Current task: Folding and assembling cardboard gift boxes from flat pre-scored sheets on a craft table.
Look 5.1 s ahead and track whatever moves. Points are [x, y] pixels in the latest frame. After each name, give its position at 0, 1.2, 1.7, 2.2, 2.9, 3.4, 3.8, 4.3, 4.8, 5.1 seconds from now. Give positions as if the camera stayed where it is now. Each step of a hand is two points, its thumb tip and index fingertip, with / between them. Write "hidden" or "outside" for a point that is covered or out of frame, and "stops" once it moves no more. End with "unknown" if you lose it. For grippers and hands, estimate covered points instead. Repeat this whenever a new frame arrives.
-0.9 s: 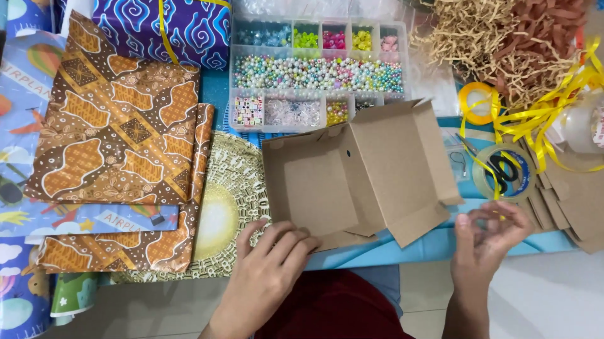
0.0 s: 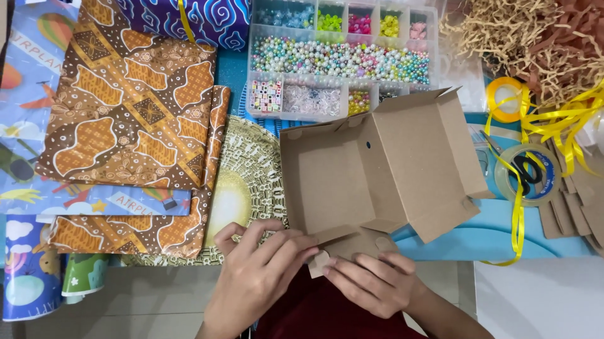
left hand: [313, 244]/[310, 243] [315, 246]/[323, 251] [322, 244]/[320, 251] [315, 252]/[321, 245] [325, 250]/[316, 250] [343, 239]/[343, 237] [378, 229]/[380, 237] [361, 234]/[363, 240] [356, 228]/[357, 242] [351, 225]/[355, 243]
right hand: [336, 271]/[328, 270] [331, 260]/[340, 271] [342, 259]/[337, 260] [335, 259]/[354, 256] [343, 238]/[336, 247] [383, 258]/[394, 257] [396, 245]/[393, 252] [389, 260]/[379, 265] [382, 260]/[376, 262] [380, 262]/[374, 262]

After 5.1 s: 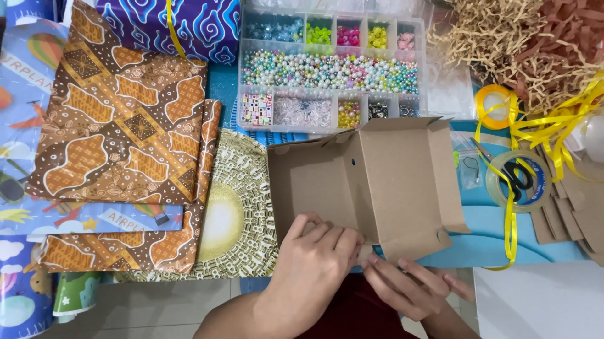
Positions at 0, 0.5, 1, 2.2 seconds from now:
left hand: [343, 232]/[348, 250] [347, 245]/[357, 243] [353, 242]/[352, 252] [359, 242]/[354, 250]
right hand: [373, 269]/[368, 268] [372, 249]/[377, 251] [383, 254]/[369, 247] [388, 236]/[366, 243]

